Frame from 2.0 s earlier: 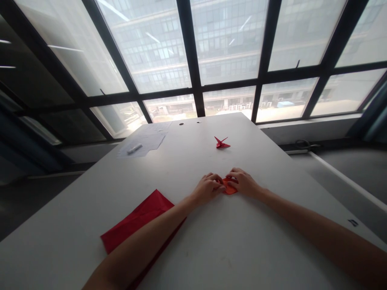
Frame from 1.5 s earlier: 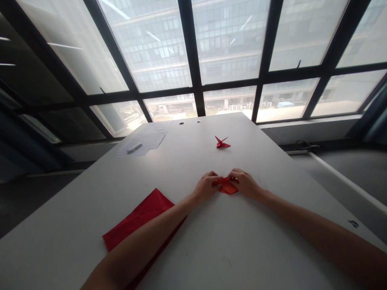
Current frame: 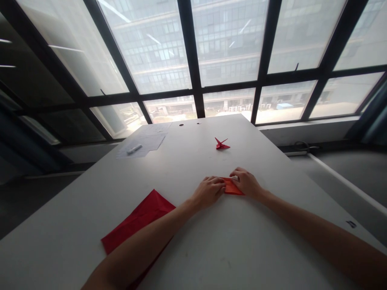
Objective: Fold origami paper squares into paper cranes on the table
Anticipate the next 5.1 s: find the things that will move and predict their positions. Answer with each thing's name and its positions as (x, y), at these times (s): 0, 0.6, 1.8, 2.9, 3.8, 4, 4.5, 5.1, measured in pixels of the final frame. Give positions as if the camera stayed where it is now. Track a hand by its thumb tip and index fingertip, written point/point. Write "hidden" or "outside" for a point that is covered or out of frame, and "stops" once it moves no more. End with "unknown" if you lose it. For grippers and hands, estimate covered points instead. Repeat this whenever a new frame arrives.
left hand: (226, 188)/(229, 187) (226, 192)/(225, 187) (220, 183)/(222, 182) (223, 188)/(225, 187) (222, 188)/(224, 185) (222, 186)/(223, 187) (220, 183)/(219, 187) (220, 186)/(229, 181)
right hand: (233, 178)/(230, 178) (233, 180)/(226, 181) (232, 182)/(231, 185) (227, 190)/(227, 190) (235, 185)/(236, 188) (236, 184)/(238, 188) (236, 182)/(239, 187) (234, 180)/(227, 177)

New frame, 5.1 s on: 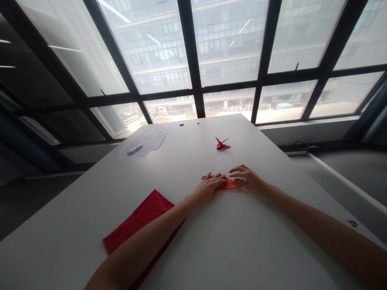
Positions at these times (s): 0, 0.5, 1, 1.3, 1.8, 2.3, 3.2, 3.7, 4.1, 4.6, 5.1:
orange folded origami paper: (226, 183) (225, 181) (223, 170) (222, 166) (220, 172) (227, 180) (224, 180) (218, 172) (221, 173) (223, 180) (223, 188)
left hand: (221, 186)/(230, 180) (224, 188)/(227, 175) (213, 173)/(210, 168) (218, 173)/(219, 180) (218, 172)/(221, 172) (221, 173)/(226, 175) (220, 175)/(222, 175) (211, 168)/(211, 165) (212, 170)/(198, 158) (227, 186)/(225, 173) (222, 177)/(222, 174)
right hand: (234, 179)/(228, 177) (234, 180)/(232, 182) (238, 171)/(236, 174) (237, 170)/(233, 172) (230, 176)/(227, 172) (230, 175)/(230, 174) (226, 187)/(222, 179) (227, 176)/(225, 182) (233, 173)/(230, 172) (233, 171)/(230, 169) (228, 182)/(225, 175)

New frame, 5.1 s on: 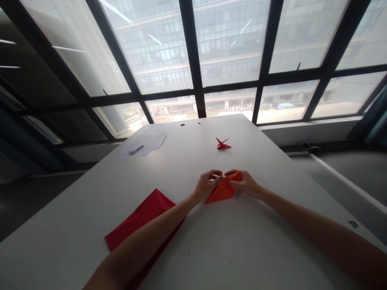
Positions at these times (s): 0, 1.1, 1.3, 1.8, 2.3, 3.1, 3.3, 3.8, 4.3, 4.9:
orange folded origami paper: (223, 188) (229, 185) (225, 179) (226, 178) (226, 180) (223, 180) (221, 178) (225, 178) stops
right hand: (228, 182)/(225, 175) (233, 174)/(227, 170) (231, 177)/(226, 169) (229, 176)/(229, 167) (229, 177)/(229, 166) (228, 179)/(226, 168) (226, 185)/(224, 167) (228, 176)/(228, 173) (231, 173)/(232, 171) (230, 173)/(231, 170)

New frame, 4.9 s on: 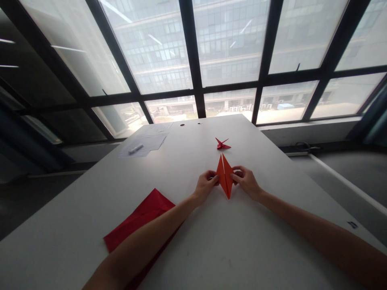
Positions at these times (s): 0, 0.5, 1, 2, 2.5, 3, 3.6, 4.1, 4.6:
orange folded origami paper: (226, 176) (226, 177) (226, 176) (229, 183) (225, 182) stops
left hand: (221, 175)/(219, 176) (222, 175)/(220, 177) (220, 174)/(220, 176) (221, 184)/(226, 183) (226, 189)/(228, 188) (221, 182)/(227, 178) (222, 186)/(228, 185) (221, 182)/(228, 176) (223, 185)/(226, 184)
right hand: (230, 174)/(231, 171) (230, 173)/(231, 175) (230, 173)/(231, 174) (231, 177)/(229, 173) (227, 186)/(227, 187) (234, 182)/(230, 183) (235, 179)/(232, 179) (235, 180)/(233, 183) (232, 181)/(235, 184)

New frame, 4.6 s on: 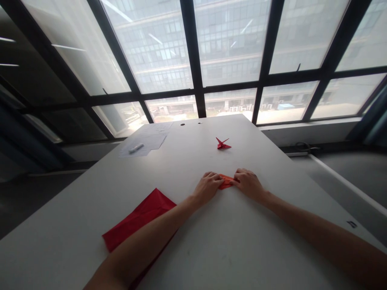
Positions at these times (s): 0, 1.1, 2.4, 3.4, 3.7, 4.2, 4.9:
orange folded origami paper: (225, 181) (225, 181) (226, 180) (224, 187) (223, 189) (225, 192) (220, 191)
left hand: (223, 185)/(227, 184) (229, 195)/(228, 178) (224, 177)/(225, 181) (227, 179)/(230, 184) (222, 173)/(229, 182) (230, 182)/(235, 188) (226, 183)/(226, 188)
right hand: (232, 180)/(236, 184) (232, 183)/(227, 182) (232, 177)/(230, 165) (232, 177)/(232, 176) (231, 178)/(232, 177) stops

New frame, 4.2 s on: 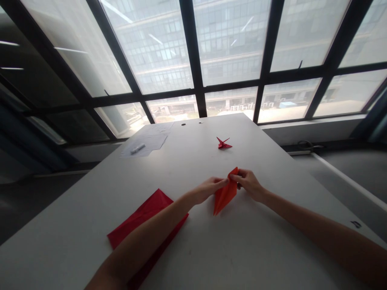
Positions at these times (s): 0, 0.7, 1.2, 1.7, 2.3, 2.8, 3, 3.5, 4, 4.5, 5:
orange folded origami paper: (226, 192) (221, 191) (225, 187) (224, 187) (225, 187) (226, 186) (225, 186) (218, 187) (223, 187) (226, 185) (227, 185)
left hand: (231, 182)/(235, 187) (227, 182)/(227, 188) (222, 183)/(227, 178) (222, 181)/(225, 182) (229, 191)/(227, 188) (224, 186)/(228, 181) (224, 183)/(226, 176) (225, 180)/(223, 184) (228, 179)/(230, 180) (228, 178)/(225, 170) (227, 179)/(228, 179)
right hand: (231, 176)/(231, 179) (232, 181)/(230, 178) (235, 182)/(233, 182) (234, 180)/(232, 184) (233, 186)/(235, 189) (234, 183)/(231, 183) (236, 183)/(233, 183) (231, 177)/(228, 169) (229, 178)/(226, 174) (228, 178)/(227, 176) (228, 177)/(227, 179)

